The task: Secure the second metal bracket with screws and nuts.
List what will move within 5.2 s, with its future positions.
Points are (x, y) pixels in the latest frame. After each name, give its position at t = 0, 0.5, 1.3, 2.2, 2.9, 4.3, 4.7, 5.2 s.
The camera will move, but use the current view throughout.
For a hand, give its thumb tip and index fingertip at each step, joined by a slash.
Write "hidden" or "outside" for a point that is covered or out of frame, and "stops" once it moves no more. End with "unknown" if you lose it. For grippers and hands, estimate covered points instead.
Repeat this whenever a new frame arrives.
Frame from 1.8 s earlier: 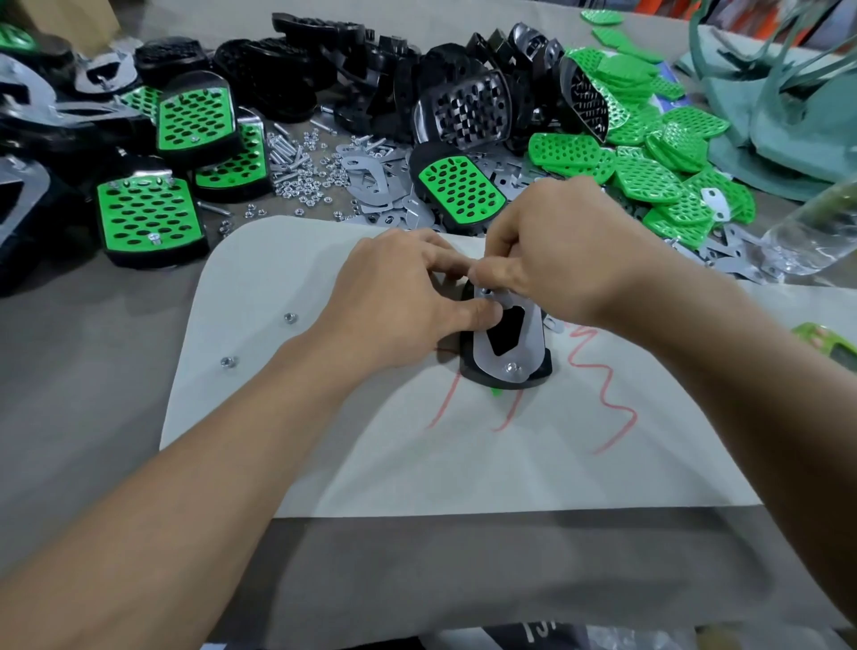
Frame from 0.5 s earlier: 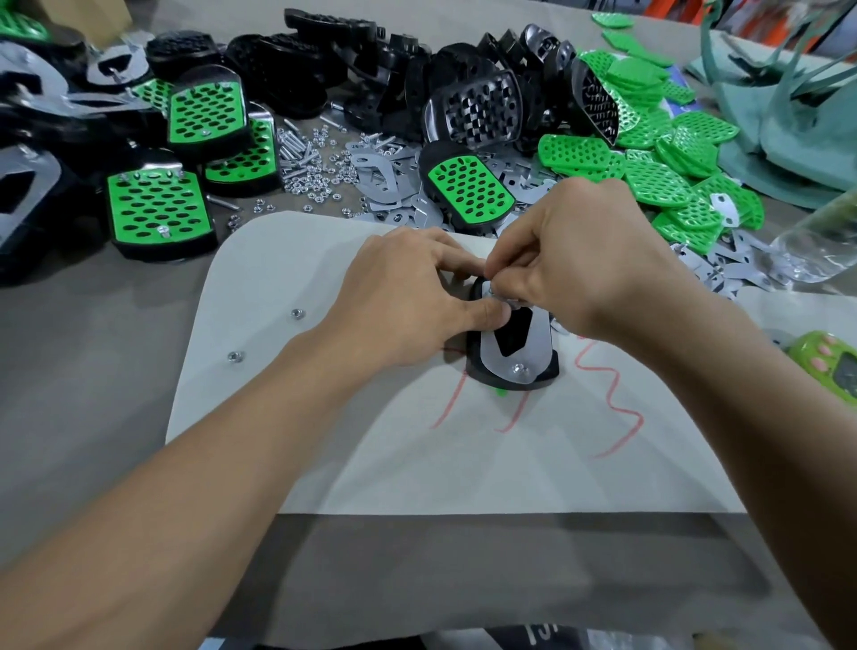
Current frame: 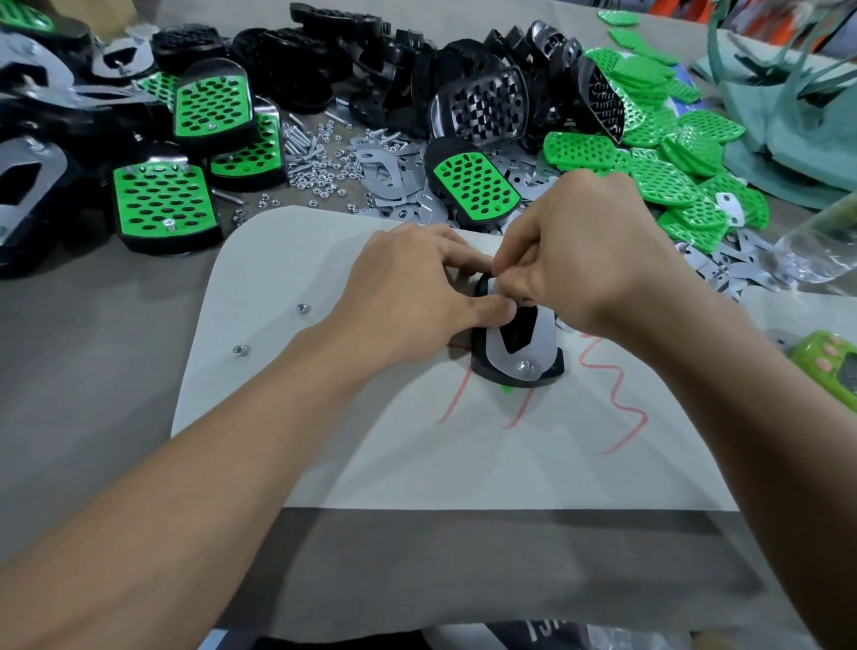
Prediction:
right hand: (508, 277)/(504, 281) (510, 286)/(502, 280) (502, 276)/(495, 284) (507, 270)/(524, 279) (495, 269)/(532, 262) (497, 270)/(508, 262) (490, 274)/(532, 255) (512, 261)/(533, 262)

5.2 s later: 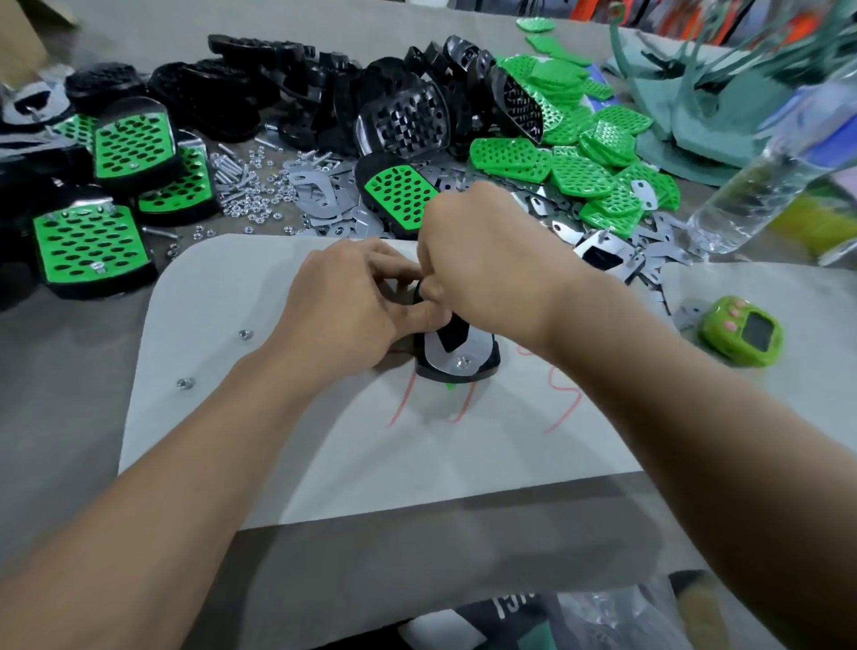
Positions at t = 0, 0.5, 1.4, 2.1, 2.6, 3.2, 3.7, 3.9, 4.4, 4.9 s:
black plastic base with metal bracket: (457, 338) (458, 338) (448, 352) (451, 349) (453, 347) (459, 341) (443, 318) (389, 286) (381, 274) (381, 271)
left hand: (457, 304)/(439, 284) (457, 304)/(437, 277) (442, 309)/(438, 303) (458, 303)/(438, 290) (442, 306)/(440, 301) (456, 299)/(446, 286) (439, 287)/(438, 270) (379, 257)/(383, 239) (370, 256)/(367, 212) (368, 249)/(365, 213)
right hand: (443, 264)/(457, 264) (452, 269)/(451, 264) (459, 269)/(468, 262) (450, 263)/(465, 265) (441, 256)/(455, 254) (444, 264)/(468, 267) (338, 159)/(303, 133) (296, 159)/(289, 169) (272, 155)/(266, 155) (390, 206)/(382, 201)

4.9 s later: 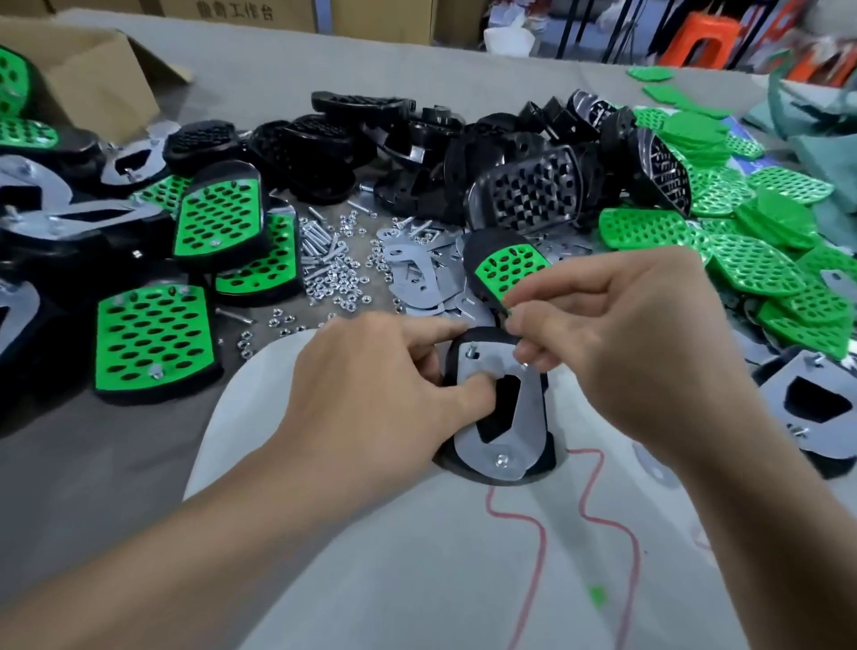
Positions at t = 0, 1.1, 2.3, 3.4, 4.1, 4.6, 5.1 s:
small silver nut: (506, 316) (471, 343) hidden hidden (486, 324) (472, 350) (474, 348)
left hand: (487, 378)/(480, 320) (506, 380)/(496, 334) (510, 381)/(491, 368) (514, 383)/(489, 363) (508, 376)/(497, 322) (508, 380)/(496, 355) (508, 378)/(497, 336)
right hand: (515, 313)/(510, 313) (468, 337)/(465, 326) (456, 338)/(466, 340) (445, 332)/(496, 345) (494, 318)/(499, 316) (484, 338)/(464, 343) (475, 350)/(473, 338)

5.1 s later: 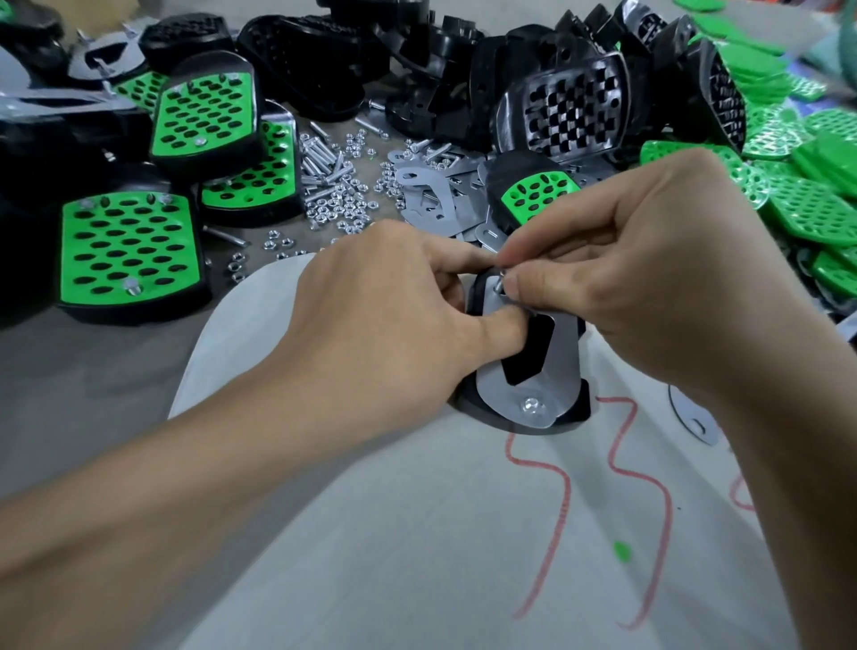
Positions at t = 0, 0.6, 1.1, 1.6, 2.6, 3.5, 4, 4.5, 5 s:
left hand: (539, 311)/(527, 265) (535, 313)/(512, 285) (528, 325)/(501, 323) (545, 322)/(507, 310) (549, 313)/(529, 259) (543, 320)/(520, 309) (544, 315)/(525, 271) (547, 315)/(512, 274) (540, 317)/(524, 268)
right hand: (500, 280)/(502, 262) (512, 267)/(503, 282) (486, 242)/(515, 270) (458, 238)/(541, 291) (544, 272)/(503, 273) (483, 261)/(500, 288) (532, 265)/(516, 276) (521, 266)/(534, 313) (514, 276)/(542, 318)

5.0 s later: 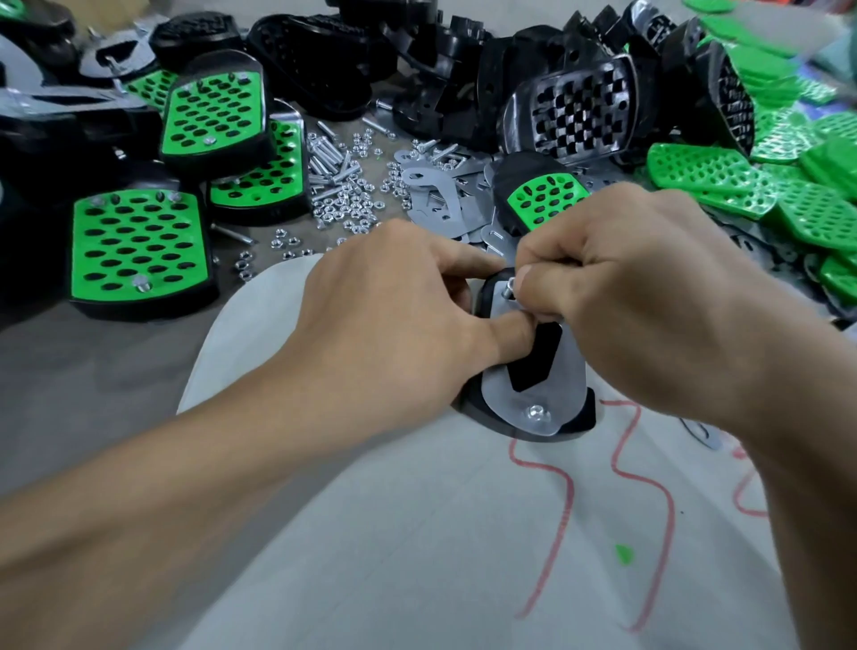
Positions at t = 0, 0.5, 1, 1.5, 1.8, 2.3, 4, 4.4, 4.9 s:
black plastic base with metal bracket: (532, 358) (531, 357) (533, 360) (531, 359) (532, 358) (532, 359) (530, 365) (527, 355) (497, 338)
left hand: (547, 319)/(531, 269) (553, 315)/(524, 274) (546, 315)/(536, 273) (545, 318)/(526, 310) (550, 313)/(546, 264) (548, 318)/(527, 305) (550, 326)/(537, 302) (527, 315)/(496, 288) (493, 302)/(467, 292)
right hand: (521, 277)/(549, 319) (532, 268)/(504, 278) (515, 288)/(504, 281) (508, 282)/(490, 278) (516, 275)/(508, 267) (500, 271)/(506, 289) (475, 262)/(548, 293) (439, 191)/(401, 193) (380, 153)/(363, 152)

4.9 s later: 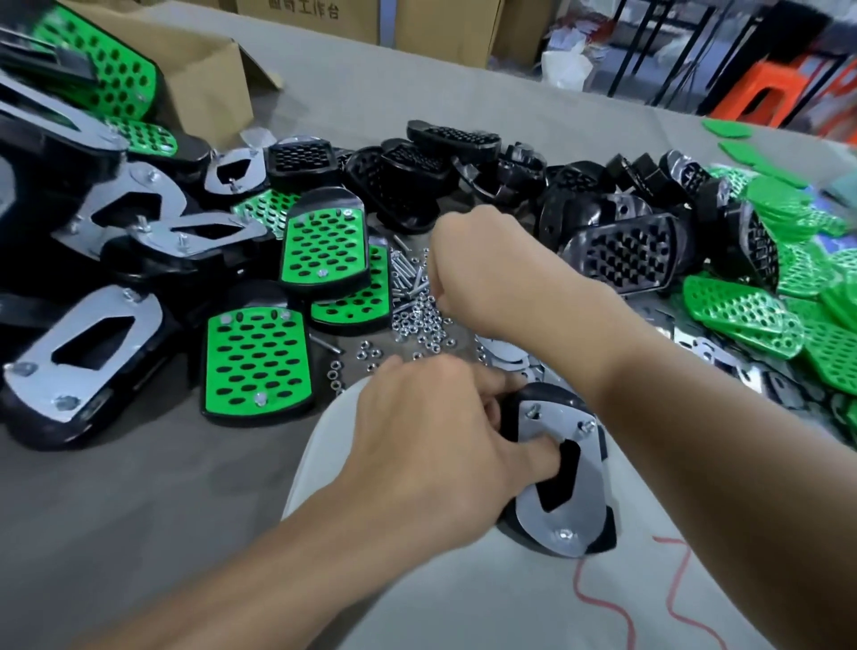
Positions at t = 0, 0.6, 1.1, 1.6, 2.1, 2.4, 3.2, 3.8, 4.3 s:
small silver nut: hidden (548, 363) (547, 364) (567, 361) (546, 413) (543, 411) (538, 413) (541, 417) hidden
left hand: (562, 445)/(537, 429) (541, 370)/(534, 307) (543, 368)/(561, 342) (541, 401)/(551, 371) (563, 458)/(562, 399) (564, 455)/(561, 403) (566, 454)/(562, 401) (556, 452)/(554, 400) (549, 448)/(556, 412)
right hand: (451, 275)/(436, 272) (543, 370)/(548, 374) (544, 364)/(550, 381) (571, 366)/(575, 366) (562, 422)/(560, 423) (559, 415)/(549, 413) (556, 420)/(543, 418) (554, 420)/(544, 427) (539, 405)/(554, 420)

